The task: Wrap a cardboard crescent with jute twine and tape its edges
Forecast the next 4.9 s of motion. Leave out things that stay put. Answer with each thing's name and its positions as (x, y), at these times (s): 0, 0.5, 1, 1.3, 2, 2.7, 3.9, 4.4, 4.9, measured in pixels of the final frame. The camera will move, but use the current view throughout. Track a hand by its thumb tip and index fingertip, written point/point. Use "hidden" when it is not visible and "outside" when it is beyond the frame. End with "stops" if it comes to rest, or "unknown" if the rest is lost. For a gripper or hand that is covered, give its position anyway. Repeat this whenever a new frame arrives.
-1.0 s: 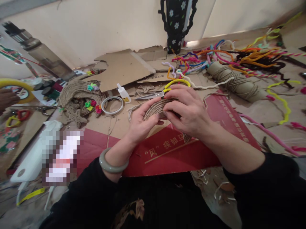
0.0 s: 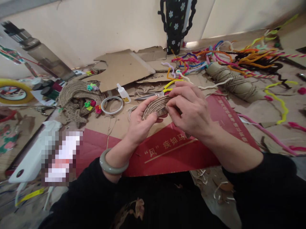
twine-wrapped cardboard crescent: (161, 105) (163, 104) (168, 103) (172, 101) (176, 104) (172, 112) (164, 103) stops
left hand: (159, 112)/(158, 97) (161, 113)/(158, 98) (163, 113)/(159, 99) (163, 114)/(160, 100) (162, 116)/(163, 101) (169, 123)/(167, 119) (161, 113)/(159, 113) stops
right hand: (169, 106)/(165, 110) (169, 106)/(171, 106) (171, 107)/(167, 98) (174, 106)/(171, 98) (175, 109)/(169, 101) (170, 117)/(164, 112) (170, 105)/(168, 106) (170, 104)/(170, 107) (172, 103)/(171, 108)

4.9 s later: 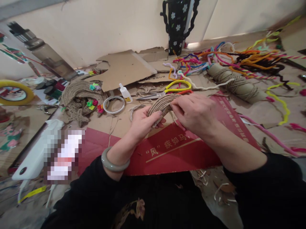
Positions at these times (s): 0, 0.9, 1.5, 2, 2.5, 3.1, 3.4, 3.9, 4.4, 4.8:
twine-wrapped cardboard crescent: (165, 102) (166, 101) (168, 103) (163, 110) (162, 105) (161, 106) (160, 105) (162, 105) (161, 111) (158, 108)
left hand: (164, 113)/(161, 113) (165, 111)/(161, 113) (166, 110)/(163, 115) (170, 116)/(165, 121) (168, 112)/(162, 115) (167, 112)/(162, 115) (167, 112)/(162, 115) (166, 112)/(164, 116) (170, 115)/(165, 119) (166, 111)/(162, 114)
right hand: (174, 103)/(173, 108) (173, 102)/(172, 87) (175, 104)/(172, 93) (168, 111)/(165, 102) (171, 106)/(172, 110) (172, 106)/(172, 111) (172, 105)/(172, 109) (170, 104)/(172, 93) (168, 110)/(168, 102) (170, 108)/(170, 107)

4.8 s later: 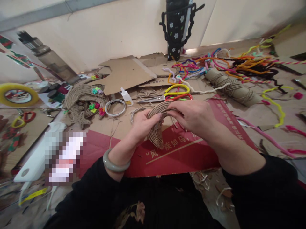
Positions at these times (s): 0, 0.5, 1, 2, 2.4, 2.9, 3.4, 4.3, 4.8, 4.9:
twine-wrapped cardboard crescent: (158, 111) (158, 110) (157, 110) (159, 112) (160, 126) stops
left hand: (165, 114)/(162, 117) (165, 114)/(161, 118) (164, 115)/(161, 117) (166, 116)/(163, 119) (167, 113)/(166, 121) (170, 120)/(167, 120) (169, 120)/(166, 121) (169, 119)/(164, 121) stops
right hand: (169, 110)/(169, 110) (170, 108)/(171, 111) (170, 108)/(173, 112) (169, 110)/(170, 98) (170, 113)/(169, 105) (171, 114)/(171, 115) (170, 111)/(172, 114) stops

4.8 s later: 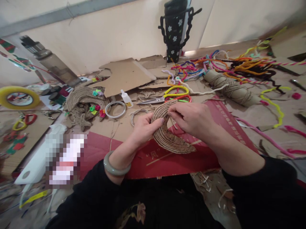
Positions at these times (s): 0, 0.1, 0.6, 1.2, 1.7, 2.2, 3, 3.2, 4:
twine-wrapped cardboard crescent: (159, 130) (159, 130) (159, 130) (156, 127) (153, 125) (157, 126) (157, 127) (156, 126) (156, 133)
left hand: (168, 120)/(162, 122) (168, 120)/(162, 122) (167, 120)/(163, 122) (164, 118)/(160, 118) (160, 113)/(156, 114) (164, 117)/(163, 117) (164, 116)/(160, 119) (161, 113)/(160, 119) (165, 119)/(160, 120)
right hand: (170, 111)/(170, 114) (170, 111)/(170, 114) (169, 111)/(171, 113) (175, 102)/(175, 102) (162, 115)/(161, 117) (162, 107)/(167, 117) (166, 102)/(169, 115) (166, 101)/(170, 115) (160, 112)/(166, 119)

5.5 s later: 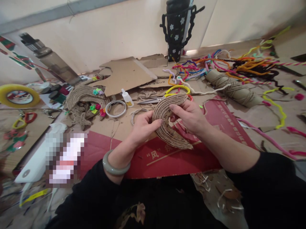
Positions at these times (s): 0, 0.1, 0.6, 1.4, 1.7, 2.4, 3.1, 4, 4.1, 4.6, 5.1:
twine-wrapped cardboard crescent: (162, 121) (162, 120) (155, 111) (151, 107) (147, 105) (161, 115) (157, 127) (158, 125) (160, 122) (157, 121) (157, 124)
left hand: (166, 121)/(163, 120) (167, 121)/(163, 119) (162, 116)/(160, 114) (159, 111)/(155, 113) (153, 108)/(151, 109) (168, 120)/(166, 118) (160, 117)/(156, 107) (165, 111)/(165, 101) (166, 108)/(166, 98) (165, 110)/(166, 101) (165, 112)/(167, 103)
right hand: (166, 105)/(169, 109) (167, 104)/(169, 108) (161, 116)/(167, 120) (165, 126)/(167, 126) (167, 125)/(166, 125) (169, 108)/(172, 116) (162, 118)/(165, 128) (185, 96)/(181, 93) (182, 97)/(177, 91) (173, 107)/(169, 100) (171, 110)/(168, 104)

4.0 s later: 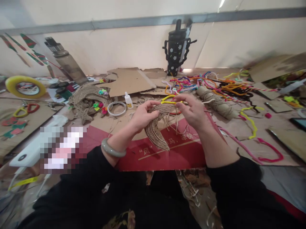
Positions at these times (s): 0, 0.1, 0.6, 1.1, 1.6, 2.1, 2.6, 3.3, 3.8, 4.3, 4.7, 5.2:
twine-wrapped cardboard crescent: (152, 125) (154, 123) (152, 123) (152, 125) (153, 122) (155, 122) (158, 113) (159, 112) (159, 113) (159, 114) (158, 117) (157, 119)
left hand: (160, 114)/(160, 105) (160, 111)/(161, 103) (160, 113)/(162, 106) (159, 115)/(162, 108) (158, 114)/(162, 106) (157, 116)/(163, 109) (159, 113)/(162, 106) (157, 116)/(162, 107) (157, 116)/(162, 109) (158, 117)/(164, 111) stops
right hand: (176, 102)/(174, 100) (173, 104)/(171, 99) (167, 112)/(164, 106) (165, 113)/(163, 109) (166, 111)/(165, 106) (166, 114)/(163, 110) (168, 111)/(166, 106) (167, 113)/(165, 107) (167, 114)/(165, 110) (166, 116)/(164, 112) stops

